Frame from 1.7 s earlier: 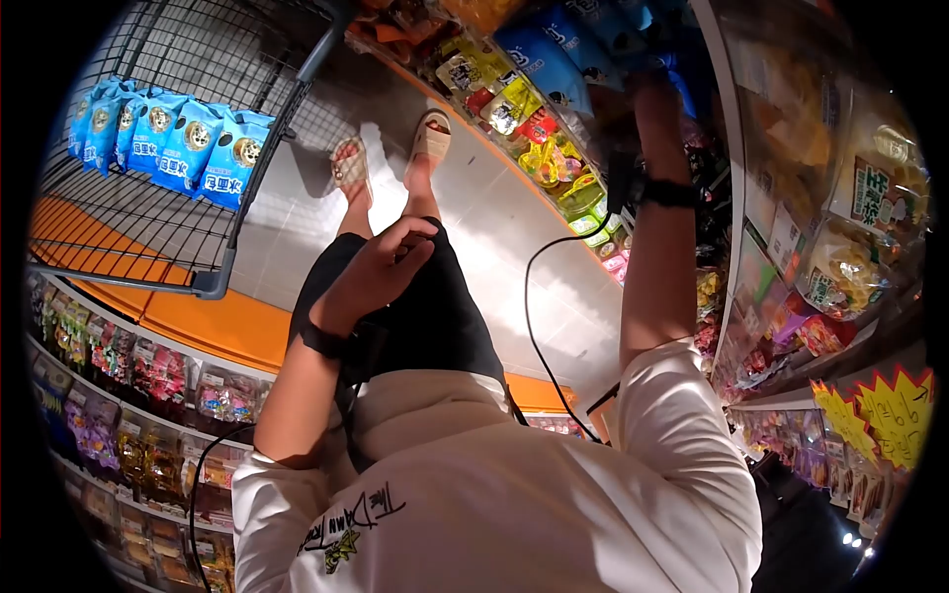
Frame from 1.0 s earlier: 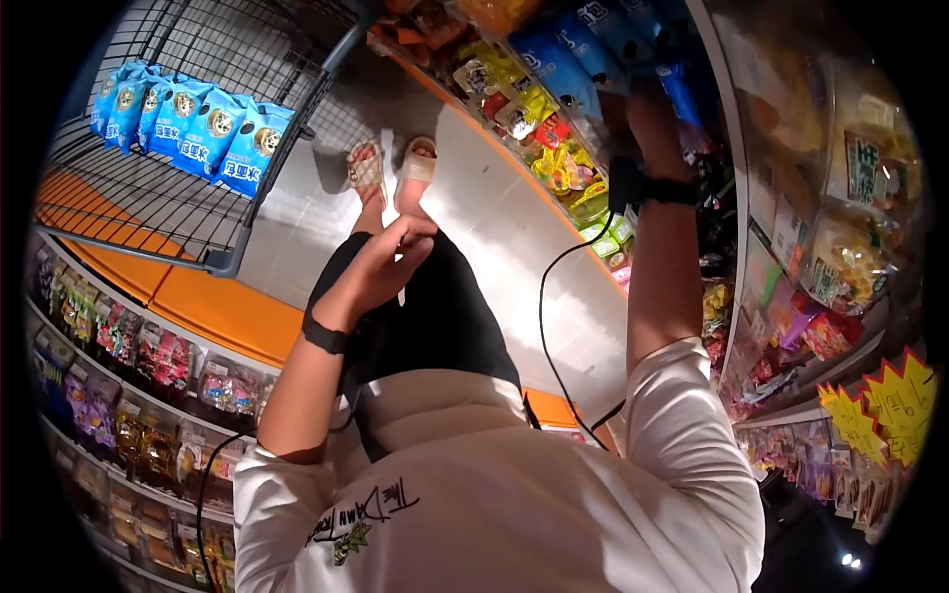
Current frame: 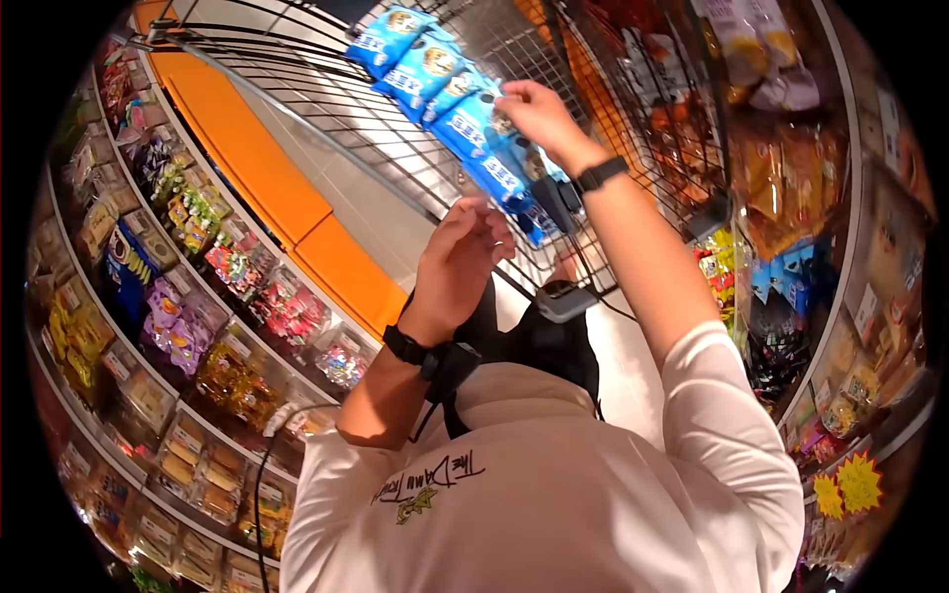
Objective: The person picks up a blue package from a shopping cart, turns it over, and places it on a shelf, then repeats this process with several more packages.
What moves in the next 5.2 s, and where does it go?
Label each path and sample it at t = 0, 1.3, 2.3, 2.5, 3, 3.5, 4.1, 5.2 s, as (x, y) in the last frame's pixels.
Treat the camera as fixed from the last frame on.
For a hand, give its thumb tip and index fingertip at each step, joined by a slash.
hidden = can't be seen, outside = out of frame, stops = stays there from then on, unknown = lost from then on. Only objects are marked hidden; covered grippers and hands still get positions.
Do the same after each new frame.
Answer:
blue snack package: (476, 127) (378, 266) (558, 359) (611, 368) (684, 371) (701, 372) (681, 374) (673, 363)
blue snack package: (420, 71) (383, 43) (662, 302) (696, 383) (723, 372) (803, 338) (803, 303) (806, 323)
left hand: (465, 211)/(485, 217) (330, 274)/(342, 226) (561, 406)/(596, 327) (636, 403)/(650, 339) (705, 387)/(707, 365) (727, 392)/(736, 356) (704, 388)/(714, 355) (686, 366)/(687, 347)
right hand: (496, 101)/(501, 91) (388, 15)/outside (647, 345)/(692, 297) (678, 433)/(703, 376) (718, 384)/(721, 363) (791, 344)/(807, 342) (792, 308)/(803, 303) (783, 331)/(798, 324)

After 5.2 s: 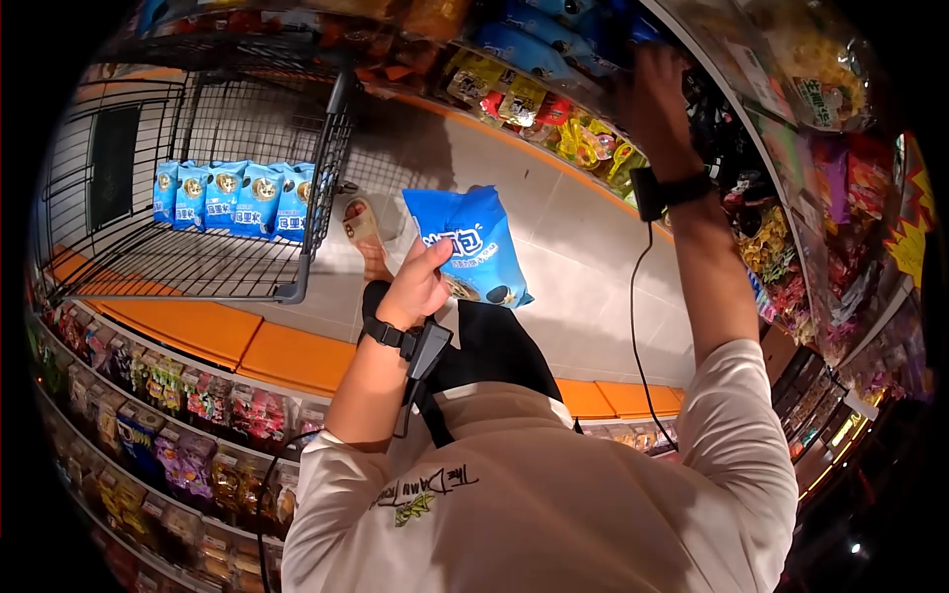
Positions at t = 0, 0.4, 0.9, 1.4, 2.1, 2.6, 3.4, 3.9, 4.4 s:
blue snack package: (467, 246) (547, 213) (660, 89) (591, 62) (611, 52) (611, 52) (611, 52) (611, 52) hidden
left hand: (442, 239)/(467, 212) (558, 206)/(550, 194) (621, 134)/(602, 87) (544, 216)/(539, 194) (482, 229)/(480, 215) (492, 223)/(491, 213) (412, 258)/(413, 229) (251, 274)/(248, 266) (260, 300)/(260, 299)
right hand: (620, 73)/(623, 42) (571, 216)/(573, 190) (666, 118)/(688, 88) (597, 90)/(611, 73) (546, 112)/(595, 65) (535, 112)/(582, 58) (543, 75)/(616, 25) (255, 250)/(226, 219) (288, 217)/(271, 200)

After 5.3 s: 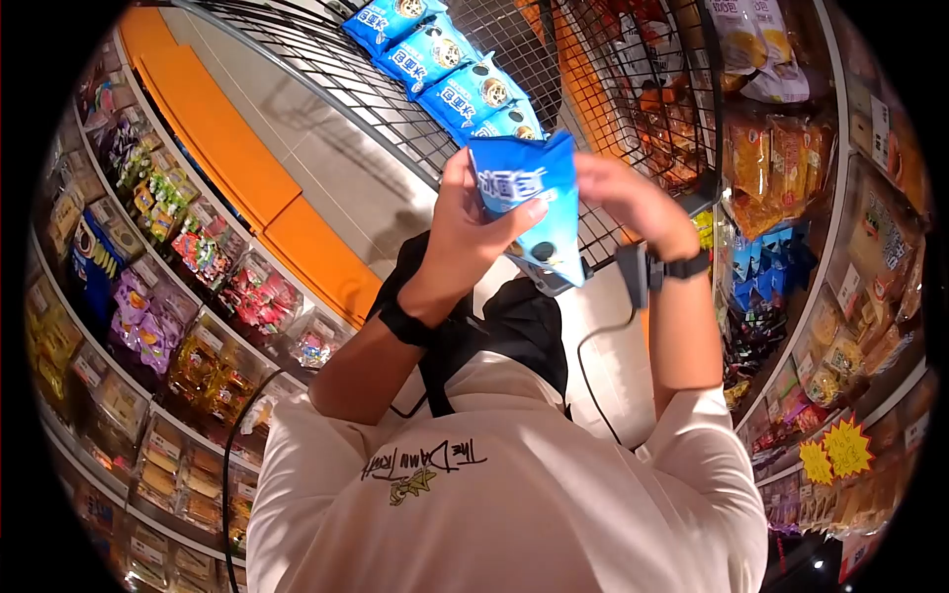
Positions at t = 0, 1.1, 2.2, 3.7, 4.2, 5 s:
blue snack package: (529, 205) (581, 354) (667, 326) (681, 333) stops
blue snack package: (507, 126) (680, 193) (778, 251) (819, 257) (822, 230) (817, 231)
left hand: (542, 205)/(505, 140) (589, 342)/(605, 312) (675, 305)/(671, 293) (689, 316)/(684, 302) (687, 321)/(684, 306) (695, 322)/(690, 305)
right hand: (577, 174)/(536, 161) (697, 235)/(707, 193) (781, 250)/(786, 243) (807, 263)/(827, 265) (814, 237)/(835, 236) (804, 220)/(832, 221)

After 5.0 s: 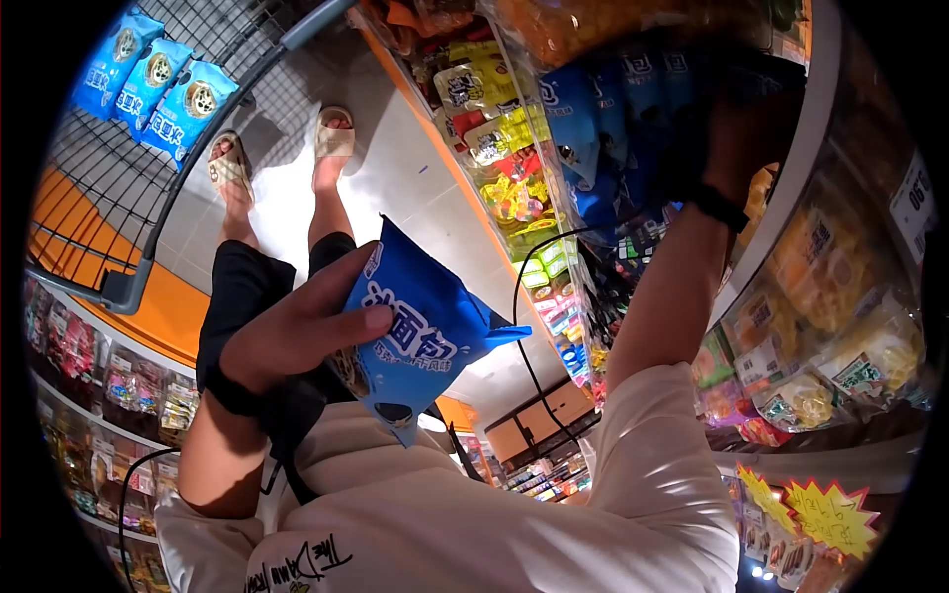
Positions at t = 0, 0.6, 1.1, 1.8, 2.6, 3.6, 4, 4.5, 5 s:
blue snack package: (415, 329) (423, 306) (680, 176) (753, 129) (733, 93) (717, 93) (732, 88) stops
left hand: (385, 313)/(414, 259) (389, 272)/(408, 225) (537, 207)/(533, 135) (422, 229)/(449, 196) (416, 213)/(440, 184) (396, 233)/(420, 196) (356, 260)/(378, 226) (263, 252)/(286, 214) (362, 269)/(378, 251)
right hand: (718, 65)/(776, 69) (668, 121)/(722, 108) (628, 183)/(686, 169) (716, 144)/(756, 146) (698, 98)/(754, 88) (709, 79)/(766, 77) (656, 122)/(722, 103) (708, 99)/(750, 90) (705, 93)/(748, 80)

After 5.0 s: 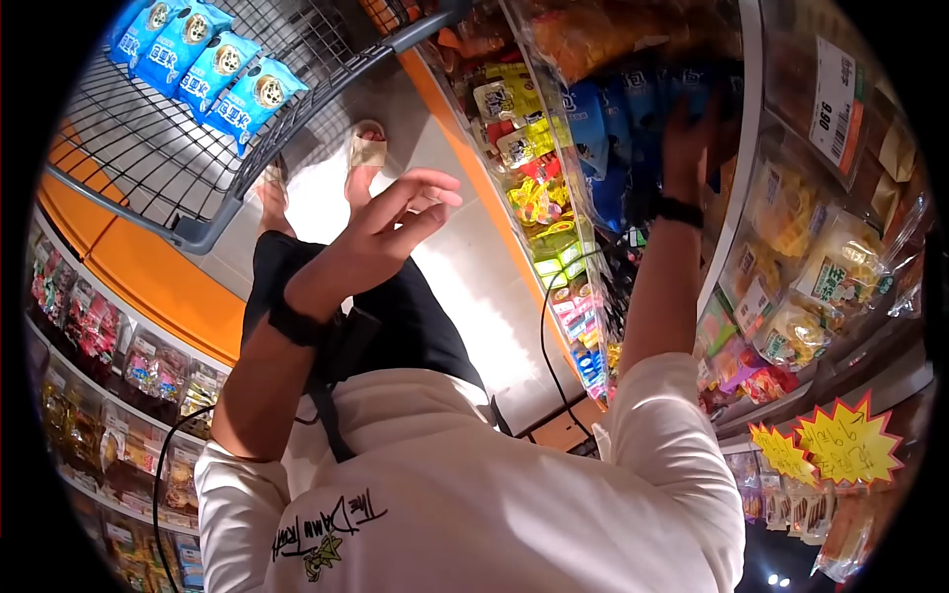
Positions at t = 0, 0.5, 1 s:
left hand: (436, 220)/(449, 208) (419, 218)/(432, 188) (209, 188)/(201, 187)
right hand: (688, 98)/(721, 84) (637, 120)/(718, 106) (139, 81)/(149, 70)

